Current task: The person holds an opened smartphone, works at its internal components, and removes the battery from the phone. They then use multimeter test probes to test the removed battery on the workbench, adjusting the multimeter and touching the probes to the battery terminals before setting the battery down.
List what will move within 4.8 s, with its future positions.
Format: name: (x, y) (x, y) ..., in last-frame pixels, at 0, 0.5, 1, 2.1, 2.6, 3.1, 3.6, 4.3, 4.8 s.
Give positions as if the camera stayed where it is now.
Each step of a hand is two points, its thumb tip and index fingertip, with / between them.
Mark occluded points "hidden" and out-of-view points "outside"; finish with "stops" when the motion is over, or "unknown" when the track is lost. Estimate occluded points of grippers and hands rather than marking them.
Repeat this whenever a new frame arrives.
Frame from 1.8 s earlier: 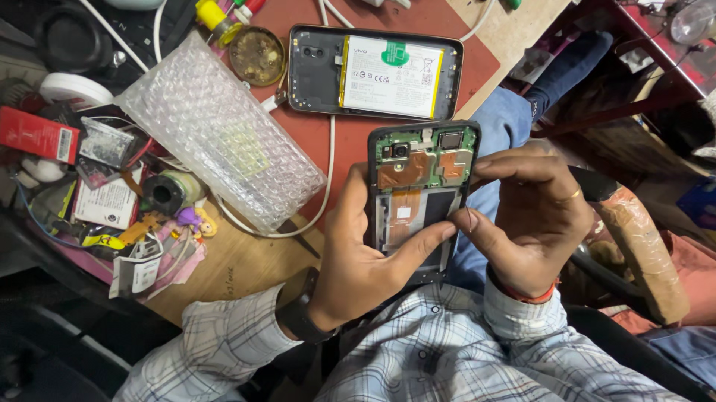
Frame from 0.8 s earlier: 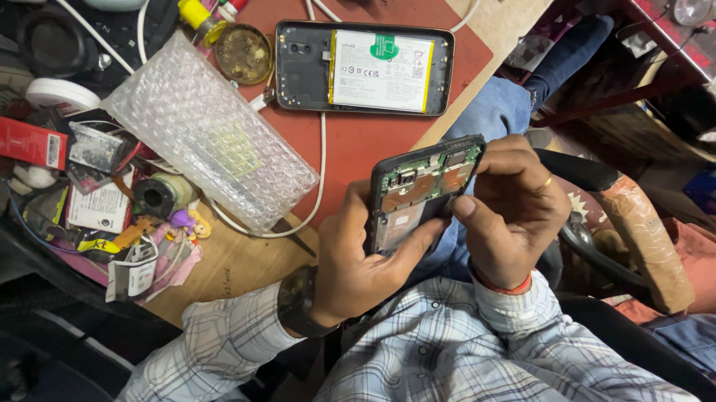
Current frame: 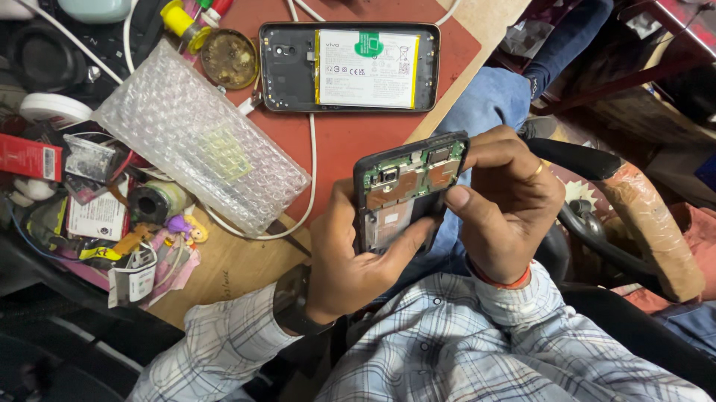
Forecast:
opened smartphone with exposed circuit board: (407, 195) (421, 201) (431, 207) (444, 213) (436, 210) (428, 199) (429, 195) (424, 192) (415, 170)
left hand: (428, 225)/(393, 186) (436, 229)/(399, 189) (441, 230)/(411, 191) (446, 235)/(419, 204) (444, 230)/(416, 194) (447, 226)/(422, 179) (430, 204)/(422, 176) (407, 189)/(417, 153) (406, 181)/(412, 150)
right hand: (451, 191)/(460, 168) (467, 191)/(472, 171) (476, 201)/(481, 178) (477, 203)/(482, 180) (477, 200)/(481, 176) (472, 184)/(478, 157) (467, 188)/(482, 141) (468, 182)/(502, 126) (447, 211)/(476, 147)

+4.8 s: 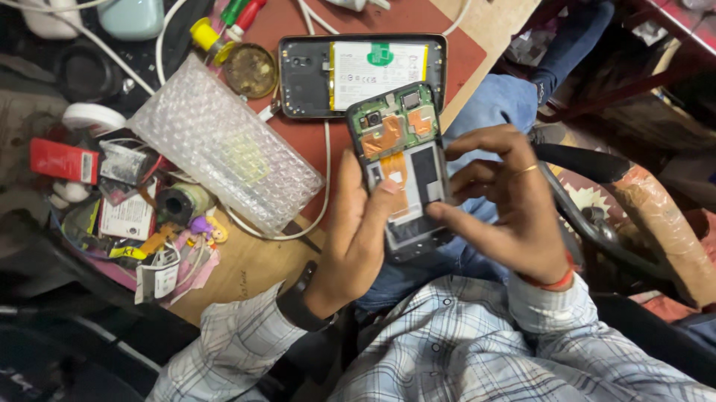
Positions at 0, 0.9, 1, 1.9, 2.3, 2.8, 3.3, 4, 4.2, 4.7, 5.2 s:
opened smartphone with exposed circuit board: (401, 172) (482, 264) (482, 265) (475, 253) (472, 258) (466, 258) (452, 244) (413, 200) (406, 193) (398, 193) (399, 192)
white phone battery with yellow edges: (378, 70) (357, 89) (359, 89) (370, 101) (359, 113) (372, 104) (363, 128) (590, 177) (514, 219) (452, 223) (508, 231)
left hand: (389, 184)/(397, 152) (457, 270)/(477, 226) (456, 270)/(478, 226) (451, 257)/(467, 223) (450, 263)/(465, 230) (444, 264)/(462, 225) (431, 247)/(448, 204) (410, 225)/(406, 183) (403, 222)/(398, 188) (401, 213)/(395, 192) (398, 216)/(390, 179)
right hand: (436, 216)/(465, 147) (382, 116)/(401, 59) (386, 111)/(398, 60) (392, 109)/(382, 63) (383, 122)/(349, 69) (412, 110)/(399, 86) (382, 114)/(389, 128) (631, 165)/(625, 120) (562, 190)/(552, 170) (492, 206)/(486, 192) (533, 208)/(470, 185)

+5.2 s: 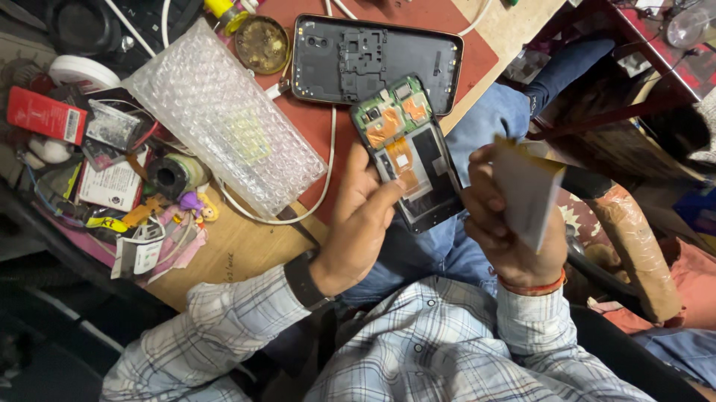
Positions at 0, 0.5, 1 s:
opened smartphone with exposed circuit board: (407, 154) (316, 92) (262, 105)
white phone battery with yellow edges: (526, 192) (550, 107) (488, 65)
black phone back cover: (376, 63) (394, 70) (339, 57)
left hand: (403, 178)/(398, 140) (317, 107)/(279, 31) (264, 98)/(216, 25)
right hand: (551, 174)/(483, 151) (524, 147)/(498, 90) (476, 113)/(443, 52)

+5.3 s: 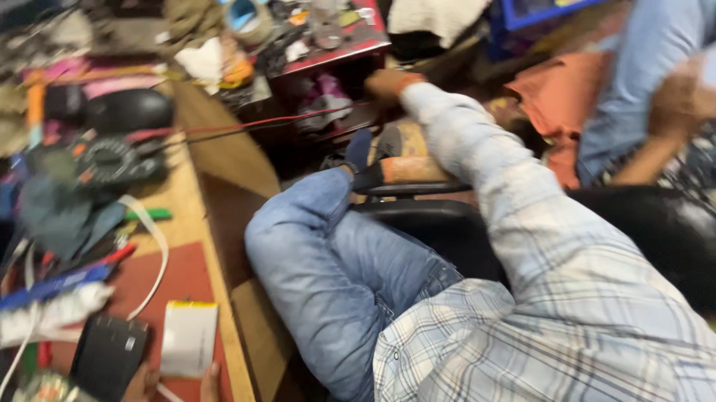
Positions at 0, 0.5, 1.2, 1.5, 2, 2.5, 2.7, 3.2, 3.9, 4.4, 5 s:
red multimeter probe with lead: (375, 98) (383, 53) (300, 360) (331, 351) (334, 356) (342, 357) (344, 365) (323, 354) (317, 352) (316, 348) (313, 346)
black multimeter probe with lead: hidden (387, 54) (307, 356) (335, 344) (339, 348) (347, 350) (348, 358) (327, 346) (321, 338) (320, 335) (316, 333)
grey-blue cloth: (62, 218) (62, 218) (62, 218) (62, 218) (62, 218) (62, 218) (62, 218) (62, 218) (62, 218) (52, 197) (3, 199)
digital multimeter: (106, 165) (106, 165) (106, 165) (106, 165) (116, 136) (118, 143) (114, 147) (61, 167) (30, 190) outside outside
left hand: (220, 364)/(162, 358) (245, 374)/(191, 366) (314, 345)/(337, 344) (334, 349)/(346, 335) (339, 355)/(350, 341) (347, 362)/(355, 348) (350, 367)/(352, 351) (331, 354)/(337, 324) (325, 350)/(332, 319) (324, 346)/(330, 314) (319, 344)/(329, 313)
right hand: (371, 110)/(368, 98) (380, 66)/(382, 73) (287, 317)/(313, 298) (73, 163)/(59, 147) (91, 127)/(80, 119) (85, 136)/(76, 110) (59, 109)/(58, 88) (41, 113)/(18, 112) (93, 155)/(73, 155) (38, 196)/outside outside

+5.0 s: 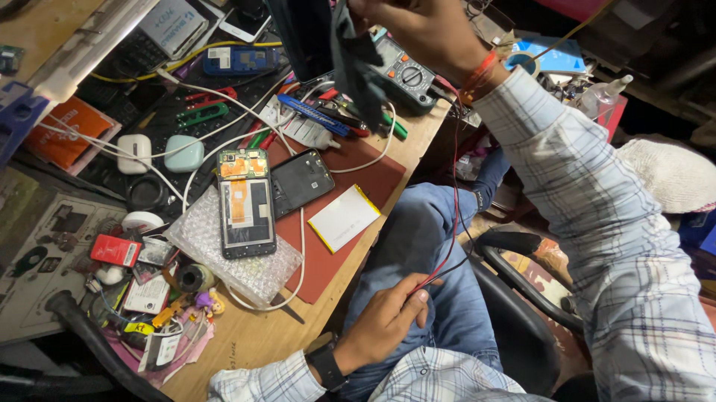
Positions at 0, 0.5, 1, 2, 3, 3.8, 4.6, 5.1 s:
red multimeter probe with lead: (413, 291) (414, 292) (413, 290) (415, 290) (402, 240) (397, 272) stops
black multimeter probe with lead: (423, 286) (424, 285) (423, 284) (427, 280) (438, 275) hidden hidden hidden
grey-blue cloth: (356, 65) (336, 102) stops
digital multimeter: (404, 74) (404, 74) (397, 73) (401, 67) (401, 67) (398, 55) (403, 65) (398, 55)
left hand: (424, 293)/(438, 283) (423, 295)/(437, 286) (422, 292)/(436, 284) (424, 298)/(439, 278) (397, 254)/(409, 236) (417, 269)/(408, 263) (424, 270)/(414, 267) (424, 273)/(414, 268)
right hand: (362, 8)/(352, 4) (389, 42)/(376, 31) (411, 53)/(394, 54) (444, 78)/(446, 54) (444, 282)/(441, 267) (425, 70)/(415, 61) (406, 97)/(426, 50) (409, 78)/(417, 49)

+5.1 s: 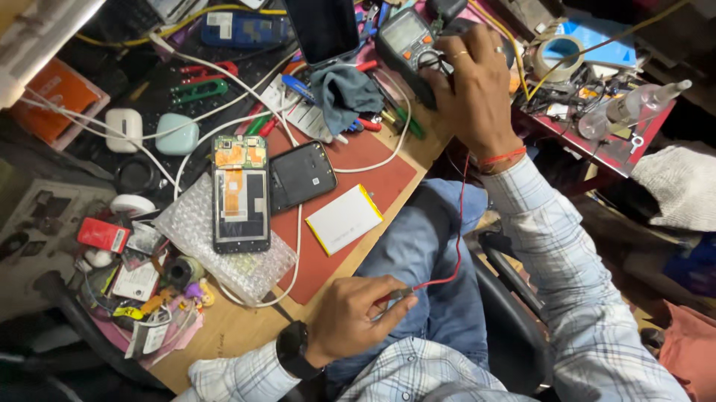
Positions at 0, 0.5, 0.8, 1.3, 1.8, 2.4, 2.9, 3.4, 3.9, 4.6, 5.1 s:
red multimeter probe with lead: (389, 299) (389, 295) (389, 296) (395, 300) (395, 302) (394, 300) (396, 299) (394, 306) (398, 312) (321, 337) (331, 240)
black multimeter probe with lead: hidden hidden hidden hidden hidden hidden hidden (570, 84) (599, 113) (625, 211) (518, 233)
digital multimeter: (416, 54) (415, 53) (423, 68) stops
left hand: (413, 302)/(404, 295) (413, 298)/(403, 290) (413, 298)/(405, 289) (420, 306)/(413, 298) (419, 306)/(409, 299) (420, 304)/(410, 297) (419, 305)/(410, 300) (418, 308)/(408, 302) (420, 315)/(414, 306) (346, 316)/(341, 270) (327, 236)/(344, 228)
right hand: (426, 81)/(438, 51) (425, 73)/(415, 51) (461, 77)/(462, 62) (458, 79)/(460, 70) (427, 104)/(460, 60) (428, 115)/(460, 69) (430, 118)/(466, 70) (524, 77)/(546, 70) (556, 102)/(563, 102) (597, 197)/(580, 181) (594, 230)/(512, 213)

